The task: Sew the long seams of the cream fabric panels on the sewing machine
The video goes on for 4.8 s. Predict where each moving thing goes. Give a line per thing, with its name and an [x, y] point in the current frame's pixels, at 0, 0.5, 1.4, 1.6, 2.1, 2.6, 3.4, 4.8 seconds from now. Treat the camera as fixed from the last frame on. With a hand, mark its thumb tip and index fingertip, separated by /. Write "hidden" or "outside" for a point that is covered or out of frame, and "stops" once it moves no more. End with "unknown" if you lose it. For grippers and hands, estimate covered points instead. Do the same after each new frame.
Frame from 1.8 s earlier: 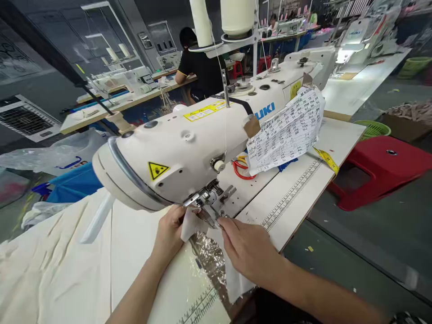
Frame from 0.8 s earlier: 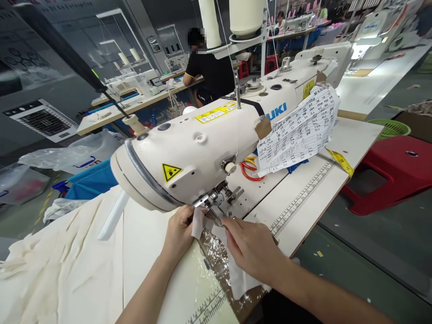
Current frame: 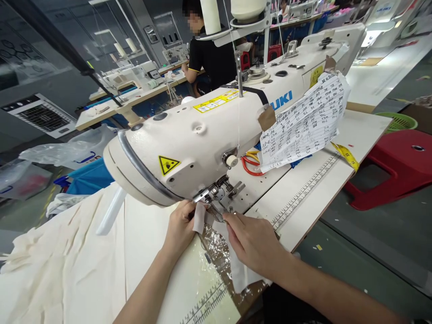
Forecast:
cream fabric panel: [224, 236] [226, 239] [230, 248] [230, 248] [230, 249] [229, 250] [241, 256] [262, 282]
wooden-handled awl: [227, 212] [228, 211] [230, 212] [230, 212] [230, 212] [230, 213] [262, 289] [280, 274]
left hand: [202, 206]/[207, 207] [204, 208]/[204, 207] [204, 210]/[204, 207] [204, 209]/[205, 206] [205, 207]/[204, 208] [205, 207]/[205, 209] [204, 223]/[215, 214] [209, 225]/[216, 210]
right hand: [230, 226]/[223, 219] [230, 226]/[222, 217] [231, 226]/[223, 217] [231, 227]/[222, 218] [231, 227]/[224, 219] [230, 228]/[223, 219] [268, 292]/[257, 293] [271, 284]/[264, 281]

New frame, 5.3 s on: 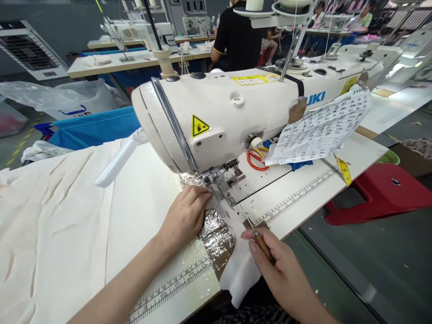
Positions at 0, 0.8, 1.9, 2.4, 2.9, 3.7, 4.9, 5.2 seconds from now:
cream fabric panel: [240, 257] [225, 244] [192, 268] [210, 218] [208, 217] [209, 217] [225, 245] [226, 244]
wooden-handled awl: [260, 241] [238, 217] [201, 268] [225, 204] [228, 199] [228, 198] [249, 255] [247, 249]
left hand: [203, 201]/[215, 194] [198, 200]/[210, 189] [204, 193]/[207, 197] [204, 190]/[205, 192] [203, 190]/[203, 190] [204, 190]/[204, 190] [208, 210]/[215, 194] [208, 211]/[214, 193]
right hand: [252, 242]/[243, 240] [233, 219]/[225, 216] [211, 275]/[188, 262] [231, 213]/[226, 203] [226, 210]/[219, 199] [225, 210]/[219, 201] [253, 260]/[240, 249] [253, 254]/[240, 247]

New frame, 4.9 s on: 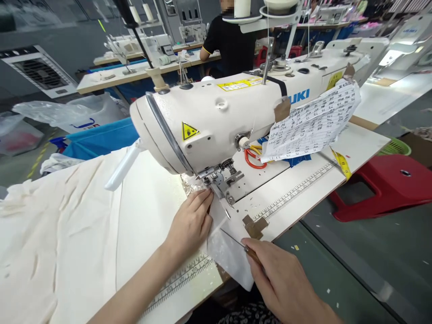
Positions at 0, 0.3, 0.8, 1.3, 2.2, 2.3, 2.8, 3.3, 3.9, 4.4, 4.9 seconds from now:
cream fabric panel: [225, 241] [225, 240] [227, 232] [227, 229] [209, 226] [209, 227] [221, 218] [218, 211] [186, 188] [181, 179] [173, 178]
wooden-handled awl: [248, 249] [246, 244] [240, 229] [231, 224] [228, 223] [229, 228] [254, 228] [263, 218] [264, 218] [258, 214] [224, 228]
left hand: [208, 209]/[215, 193] [208, 210]/[213, 193] [211, 207]/[212, 190] [215, 215]/[217, 195] [198, 202]/[206, 189] [198, 202]/[205, 189] [213, 210]/[214, 193] [215, 214]/[216, 197] [218, 215]/[217, 197] [216, 212]/[215, 194] [210, 205]/[209, 191]
right hand: [252, 255]/[239, 244] [252, 249]/[240, 242] [246, 234]/[237, 231] [239, 233]/[231, 229] [228, 226]/[222, 227] [231, 231]/[224, 234] [250, 230]/[244, 233] [258, 218]/[252, 221] [256, 218]/[252, 220] [260, 217]/[254, 206] [218, 220]/[212, 216]

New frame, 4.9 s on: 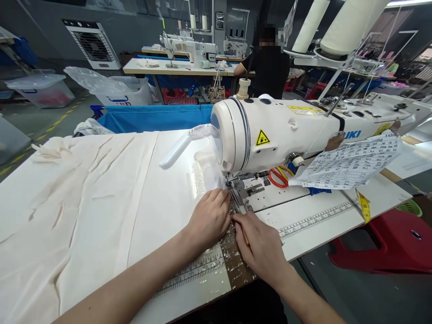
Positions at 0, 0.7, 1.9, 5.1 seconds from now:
cream fabric panel: [212, 173] [212, 173] [206, 160] [206, 160]
cream fabric panel: hidden hidden [67, 276] [248, 243]
wooden-handled awl: [244, 234] [234, 220] hidden hidden
left hand: [230, 208]/[231, 194] [226, 204]/[229, 192] [9, 271]/[35, 270] [233, 217]/[235, 200]
right hand: [240, 225]/[232, 219] [239, 222]/[232, 210] unknown

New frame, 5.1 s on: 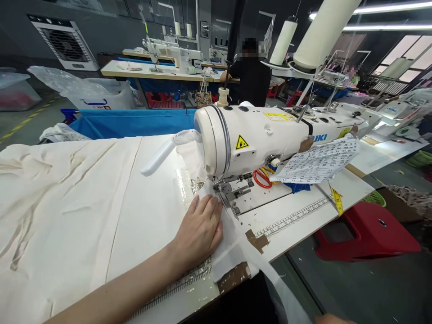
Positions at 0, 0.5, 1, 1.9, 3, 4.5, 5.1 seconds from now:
cream fabric panel: [236, 245] [247, 248] [251, 252] [235, 255] [230, 239] [226, 229] [225, 231]
wooden-handled awl: hidden hidden hidden [263, 275] [253, 262] [237, 210] [236, 208]
left hand: [221, 220]/[223, 203] [222, 221]/[223, 204] [222, 221]/[224, 204] [215, 215]/[220, 201] [218, 218]/[223, 203] [214, 198]/[216, 199] [214, 198]/[214, 197]

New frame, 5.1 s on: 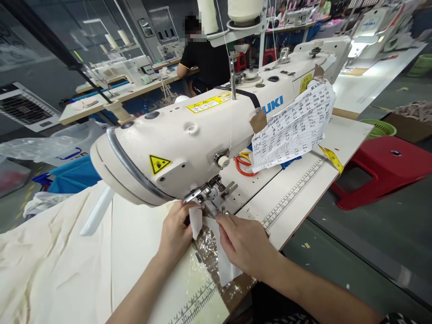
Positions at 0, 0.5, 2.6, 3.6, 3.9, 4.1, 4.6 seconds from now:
cream fabric panel: [219, 243] [218, 238] [248, 285] [228, 267] [223, 259] [222, 258] [213, 260]
wooden-handled awl: [224, 213] [225, 214] [276, 277] [243, 247] [235, 239] [234, 236] [223, 244]
left hand: [198, 212]/[200, 209] [198, 210]/[198, 213] [197, 227]/[208, 211] [193, 223]/[205, 214] [192, 223]/[202, 209] [197, 226]/[207, 216] [196, 223]/[204, 208]
right hand: [223, 228]/[217, 224] [223, 228]/[217, 224] [264, 286]/[257, 288] [240, 247]/[229, 245] [233, 241]/[225, 242] [231, 239]/[223, 243] [224, 247]/[211, 243]

